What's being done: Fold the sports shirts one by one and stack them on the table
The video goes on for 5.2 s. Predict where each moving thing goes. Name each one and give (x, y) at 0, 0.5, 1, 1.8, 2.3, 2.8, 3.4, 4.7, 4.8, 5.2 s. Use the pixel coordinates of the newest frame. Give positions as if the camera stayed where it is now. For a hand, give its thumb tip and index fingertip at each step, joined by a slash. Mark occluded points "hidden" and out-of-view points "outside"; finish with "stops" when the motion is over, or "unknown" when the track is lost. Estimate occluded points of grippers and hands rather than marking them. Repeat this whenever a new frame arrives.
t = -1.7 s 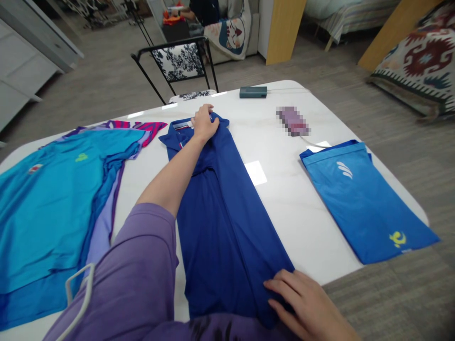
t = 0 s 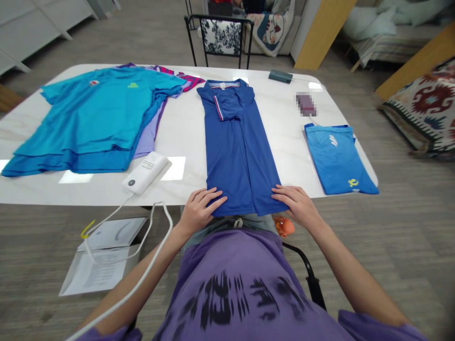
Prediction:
navy blue polo shirt: (238, 147) (241, 178) (235, 129) (236, 141) (237, 113) (400, 90) (333, 162) (344, 151) stops
turquoise shirt with white print: (100, 112) (100, 112) (100, 112) (100, 112) (100, 112) (100, 112) (100, 112) (105, 115) (104, 114) (124, 112)
left hand: (210, 205)/(227, 198) (206, 237)/(215, 236) (208, 83)/(203, 86) (213, 112)/(204, 110) (214, 75)/(197, 74) (381, 1)/outside (304, 143)/(303, 121) (115, 138)/(120, 140) (108, 131)/(114, 133) (145, 118)/(150, 118)
right hand: (288, 203)/(270, 197) (316, 234)/(308, 228) (259, 79)/(264, 76) (250, 111)/(257, 109) (265, 72)/(273, 65) outside (336, 150)/(339, 139) (166, 88)/(164, 89) (167, 86)/(164, 87) (193, 74)/(190, 77)

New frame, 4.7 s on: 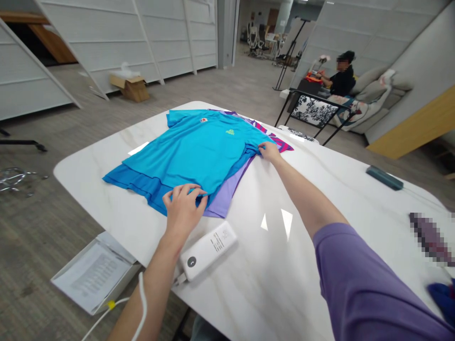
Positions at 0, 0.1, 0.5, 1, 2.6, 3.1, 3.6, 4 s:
turquoise shirt with white print: (199, 152) (199, 151) (222, 165) (320, 254) (317, 270) (378, 309) (350, 290) (377, 296)
left hand: (204, 195)/(205, 195) (204, 192)/(206, 192) (261, 220)/(264, 218) outside (254, 330)/(254, 331) outside outside/(347, 330) outside
right hand: (260, 149)/(256, 148) (262, 148)/(258, 147) (296, 153)/(290, 152) (399, 224)/(394, 222) (259, 154)/(258, 156) (360, 181)/(356, 183) (312, 197)/(315, 185) (395, 217)/(402, 215)

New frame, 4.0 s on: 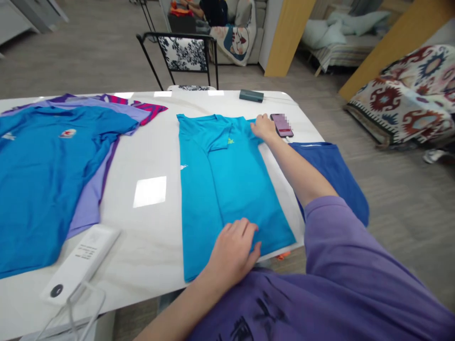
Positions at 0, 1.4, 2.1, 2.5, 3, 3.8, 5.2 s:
turquoise shirt with white print: (231, 189) (206, 194) (206, 194) (206, 191) (204, 204) (213, 247) (214, 199)
left hand: (256, 242)/(256, 232) (243, 264)/(255, 263) (225, 254)/(222, 223) (225, 254)/(223, 224) (216, 275)/(213, 237) (178, 340)/(202, 330) (195, 168)/(181, 165)
right hand: (252, 123)/(258, 119) (209, 111)/(207, 103) (202, 130)/(207, 121) (194, 138)/(194, 125) (191, 165)/(192, 156) (266, 310)/(249, 308) (228, 165)/(235, 159)

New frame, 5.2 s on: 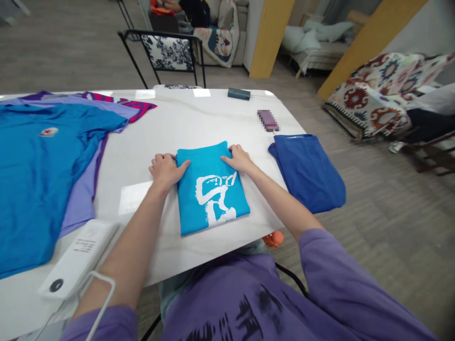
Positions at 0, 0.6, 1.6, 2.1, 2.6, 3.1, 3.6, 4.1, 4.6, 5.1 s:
turquoise shirt with white print: (211, 188) (261, 166) (313, 175) (317, 165) stops
blue sports shirt with chest logos: (32, 175) (32, 175) (32, 175) (32, 175) outside outside (154, 179) (204, 178) (206, 175) (200, 182)
left hand: (191, 160)/(177, 159) (266, 163)/(244, 132) (277, 180)/(267, 155) (48, 242)/(43, 238) (13, 261)/(18, 262) outside (225, 207)/(229, 208) (280, 216)/(279, 209) (155, 253)/(155, 240) (144, 269)/(144, 264)
right hand: (222, 157)/(228, 152) (345, 153)/(340, 137) (298, 147)/(298, 134) (154, 161)/(157, 160) (108, 136)/(104, 133) (122, 98)/(117, 96) (230, 109)/(223, 106) (259, 119)/(256, 113) (270, 220)/(263, 210) unknown

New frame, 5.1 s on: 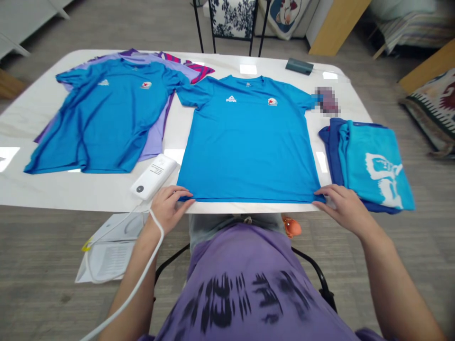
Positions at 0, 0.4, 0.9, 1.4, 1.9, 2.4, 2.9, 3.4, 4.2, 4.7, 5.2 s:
blue sports shirt with chest logos: (249, 142) (250, 143) (250, 153) (251, 157) (250, 154) (254, 154) (225, 153) (219, 154) (219, 154) (231, 144) (266, 155)
left hand: (192, 198)/(191, 197) (189, 199)/(189, 194) (193, 200)/(195, 196) (213, 96)/(202, 86) (220, 94)/(206, 86) (215, 145)/(209, 140) (186, 194)/(180, 199) (182, 197)/(179, 202) (187, 200)/(185, 206) (197, 200)/(198, 200) (253, 207)/(253, 199)

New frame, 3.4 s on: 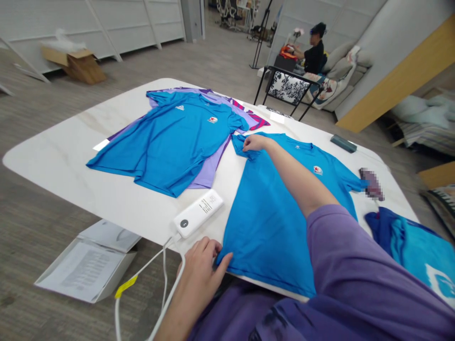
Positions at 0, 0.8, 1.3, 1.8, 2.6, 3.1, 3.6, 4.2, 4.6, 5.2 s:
blue sports shirt with chest logos: (274, 213) (274, 213) (297, 215) (313, 225) (307, 216) (301, 210) (312, 223) (310, 214) (300, 215) (300, 219)
left hand: (228, 252)/(221, 256) (233, 259)/(227, 265) (252, 271)/(257, 275) (309, 302)/(309, 289) (281, 258)/(294, 232) (275, 262)/(290, 232) (284, 269)/(298, 235) (343, 295)/(346, 277) (385, 334)/(385, 308) (389, 331)/(380, 326)
right hand: (241, 152)/(244, 150) (229, 141)/(236, 137) (278, 111)/(278, 117) unknown

